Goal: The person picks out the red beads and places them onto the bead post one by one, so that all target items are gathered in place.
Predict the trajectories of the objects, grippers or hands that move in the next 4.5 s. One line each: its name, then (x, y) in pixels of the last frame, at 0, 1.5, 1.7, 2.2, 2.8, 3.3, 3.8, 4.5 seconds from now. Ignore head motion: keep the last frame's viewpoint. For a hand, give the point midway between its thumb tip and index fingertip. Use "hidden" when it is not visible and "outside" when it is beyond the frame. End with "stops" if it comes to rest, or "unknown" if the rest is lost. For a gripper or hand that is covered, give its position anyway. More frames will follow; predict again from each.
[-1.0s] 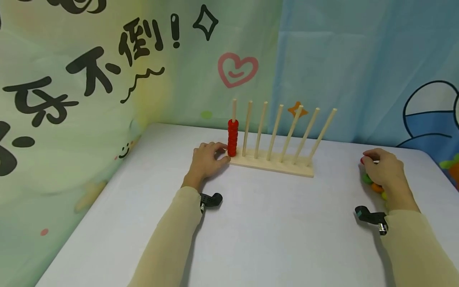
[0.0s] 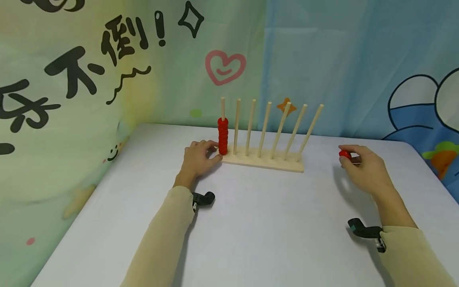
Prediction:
red wooden bead: (345, 155) (331, 138) (325, 138) (306, 132) (277, 129) (259, 127) (248, 120) (231, 103)
right hand: (342, 151) (328, 138) (322, 136) (304, 133) (278, 130) (261, 129) (250, 122) (233, 106)

